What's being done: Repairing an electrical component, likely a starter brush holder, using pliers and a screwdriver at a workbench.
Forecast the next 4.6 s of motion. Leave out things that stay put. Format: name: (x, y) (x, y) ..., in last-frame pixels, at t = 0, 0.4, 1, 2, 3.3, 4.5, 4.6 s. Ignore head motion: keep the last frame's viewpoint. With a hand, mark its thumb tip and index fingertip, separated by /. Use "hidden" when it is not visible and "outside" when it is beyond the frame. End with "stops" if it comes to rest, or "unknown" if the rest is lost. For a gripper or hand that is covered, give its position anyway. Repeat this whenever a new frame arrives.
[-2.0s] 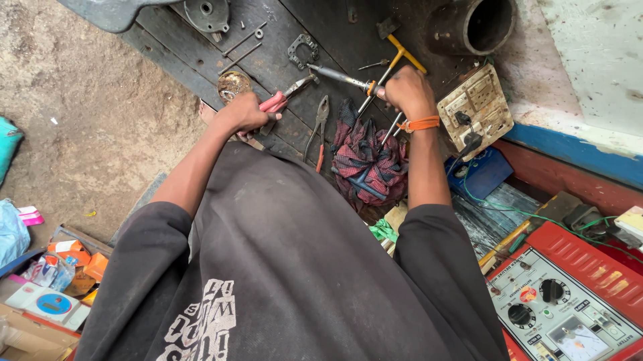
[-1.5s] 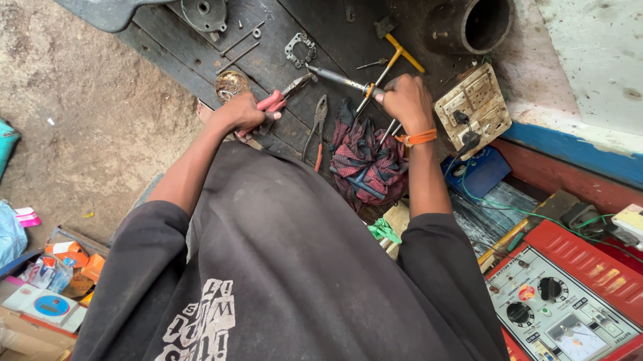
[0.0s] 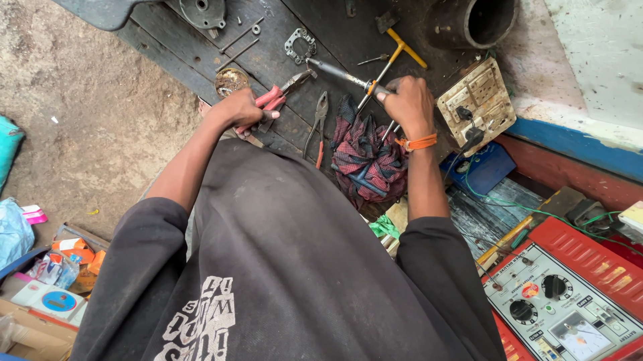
soldering iron with orange and black handle: (370, 88) (371, 89) (371, 89) (401, 110) (469, 135) (477, 60) (474, 55)
pink-handled pliers: (279, 93) (281, 92) (281, 91) (284, 89) (312, 162) (314, 117) (315, 114)
left hand: (278, 118)/(254, 125) (279, 117)/(254, 126) (279, 116)/(250, 127) (279, 110)/(255, 115) (289, 182)/(310, 157) (300, 132)/(294, 116) (301, 131)/(297, 113)
right hand: (378, 93)/(388, 87) (379, 93)/(388, 88) (377, 94)/(387, 89) (408, 121)/(404, 120) (453, 147)/(459, 136) (469, 59)/(477, 64) (466, 60)/(472, 67)

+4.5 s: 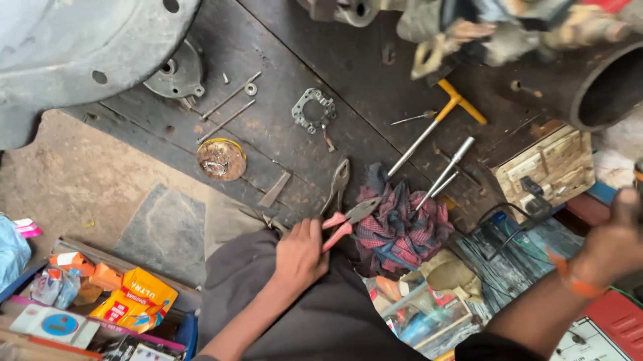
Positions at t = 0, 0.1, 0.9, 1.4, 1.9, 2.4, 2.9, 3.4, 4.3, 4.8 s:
soldering iron with orange and black handle: (638, 175) (630, 151) hidden hidden hidden hidden hidden hidden hidden hidden
pink-handled pliers: (345, 222) (347, 217) (362, 229) (353, 230) (402, 209) (404, 214) (403, 222) (413, 244) (388, 233) (374, 211)
black power plug with cord: (537, 207) (537, 207) (537, 207) (537, 207) (626, 212) outside (485, 321) outside outside outside
left hand: (325, 247)/(316, 224) (326, 244)/(320, 220) (345, 248)/(336, 230) (341, 249)/(324, 226) (369, 228)/(372, 202) (370, 230)/(375, 203) (366, 238)/(376, 211) (362, 250)/(386, 230) (290, 227)/(280, 208) (318, 194)/(328, 182)
right hand: (626, 186)/(638, 188) (614, 170)/(618, 172) (620, 104)/outside (641, 184)/outside outside outside (473, 294)/(484, 291) (469, 291)/(492, 289) (355, 259)/(357, 253) (341, 204)/(330, 205)

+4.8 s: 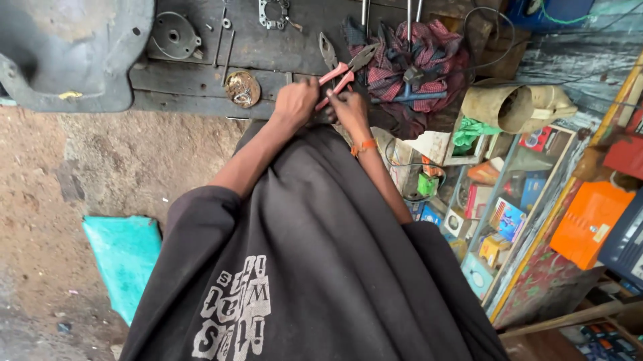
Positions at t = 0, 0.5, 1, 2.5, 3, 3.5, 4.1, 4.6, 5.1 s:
pink-handled pliers: (342, 74) (313, 63) (285, 60) (310, 106) (421, 233) (450, 236) (440, 247) (505, 294) (606, 170)
metal ring-shaped brush holder: (273, 12) (273, 12) (273, 12) (287, 43) (315, 159) (342, 201) (326, 169) (322, 114) (373, 27)
left hand: (310, 94)/(308, 81) (297, 114)/(293, 108) (295, 111)/(296, 120) (188, 129)/(176, 131) unknown
right hand: (328, 92)/(329, 104) (325, 112)/(315, 95) (298, 94)/(288, 97) (342, 172)/(320, 107) (447, 252)/(455, 210) (542, 232)/(551, 205) (498, 263)/(517, 231) (478, 320)/(600, 253) (581, 314)/outside

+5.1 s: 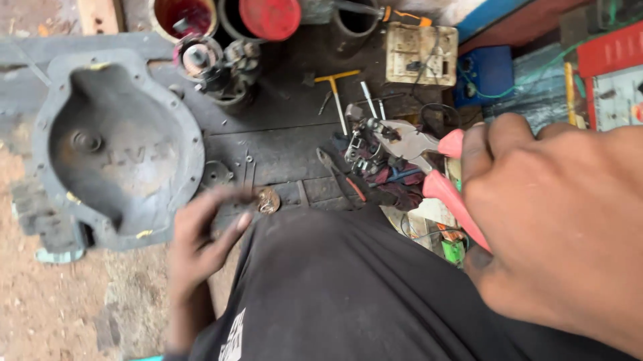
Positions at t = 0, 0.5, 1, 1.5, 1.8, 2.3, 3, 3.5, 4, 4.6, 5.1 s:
pink-handled pliers: (440, 165) (439, 186) (435, 192) (436, 197) (439, 198) (438, 197) (436, 211) (440, 215) (439, 212) (438, 203) (437, 200)
metal ring-shaped brush holder: (362, 147) (365, 171) (355, 172) (358, 176) (361, 176) (364, 175) (361, 188) (364, 192) (367, 191) (369, 183) (367, 181)
left hand: (256, 227)/(253, 198) (339, 141)/(336, 131) (325, 152)/(326, 141) (327, 175)/(330, 164) (328, 170)/(333, 159) (340, 174)/(333, 160) (338, 174)/(340, 161) (342, 171)/(336, 170) (340, 171)/(338, 179) (344, 166)/(338, 152) (343, 160)/(329, 139)
right hand: (492, 241)/(491, 144) (498, 259)/(495, 173) (496, 275)/(478, 162) (507, 270)/(481, 170) (502, 275)/(477, 169) (501, 266)/(480, 170) (504, 280)/(476, 184) (503, 287)/(472, 189) (503, 266)/(468, 189) (501, 266)/(476, 181) (498, 262)/(473, 180)

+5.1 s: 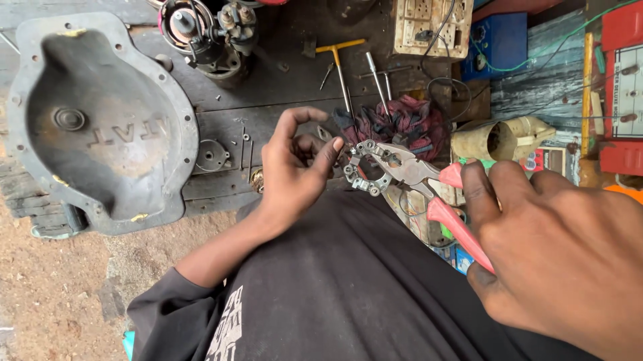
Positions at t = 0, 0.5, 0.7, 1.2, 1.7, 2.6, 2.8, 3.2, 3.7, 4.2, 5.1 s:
pink-handled pliers: (440, 191) (433, 191) (430, 188) hidden (354, 160) (333, 149) (336, 155) (342, 106) (348, 79) (357, 71) (340, 80)
metal ring-shaped brush holder: (367, 167) (357, 168) (351, 165) (333, 151) (313, 144) (303, 134) (305, 135) (298, 132) (301, 123) (304, 120) (295, 148)
left hand: (342, 143)/(328, 120) (317, 150)/(312, 136) (330, 171)/(321, 150) (319, 154)/(308, 146) (303, 148)/(302, 151) (301, 140)/(300, 148) (309, 142)/(293, 151) (286, 139)/(281, 136) (293, 121)/(283, 115) (301, 122)/(296, 114) (291, 136)/(291, 132)
right hand: (500, 259)/(481, 171) (481, 262)/(474, 166) (473, 262)/(469, 163) (417, 234)/(417, 156) (359, 213)/(370, 161) (336, 182)/(345, 148) (346, 190)/(346, 162) (348, 149)/(355, 120) (351, 128)/(356, 104) (362, 120)/(364, 108) (361, 136)/(359, 132)

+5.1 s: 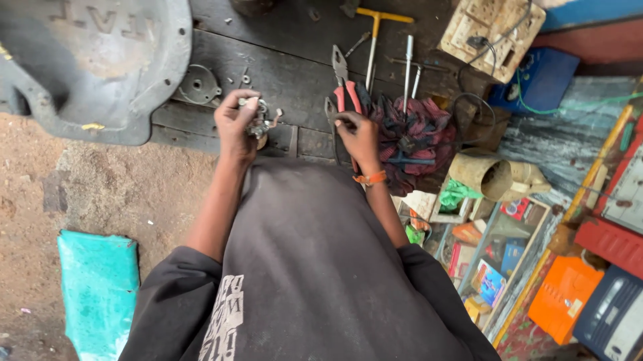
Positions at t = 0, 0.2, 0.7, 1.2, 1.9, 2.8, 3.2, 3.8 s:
metal ring-shaped brush holder: (255, 116) (259, 115) (263, 114) (266, 109) (271, 107) (279, 107) (276, 107) (268, 97)
left hand: (254, 101)/(256, 95) (265, 99)/(263, 97) (279, 98)/(269, 93) (285, 90)/(276, 86) (286, 86)/(278, 85) (299, 91)/(294, 91) (295, 90)/(290, 94) (277, 75)/(275, 77)
right hand: (337, 122)/(337, 116) (331, 125)/(329, 118) (303, 116)/(307, 105) (310, 108)/(316, 98) (300, 116)/(302, 109) (316, 124)/(352, 32) (306, 129)/(356, 30) (335, 120)/(352, 111)

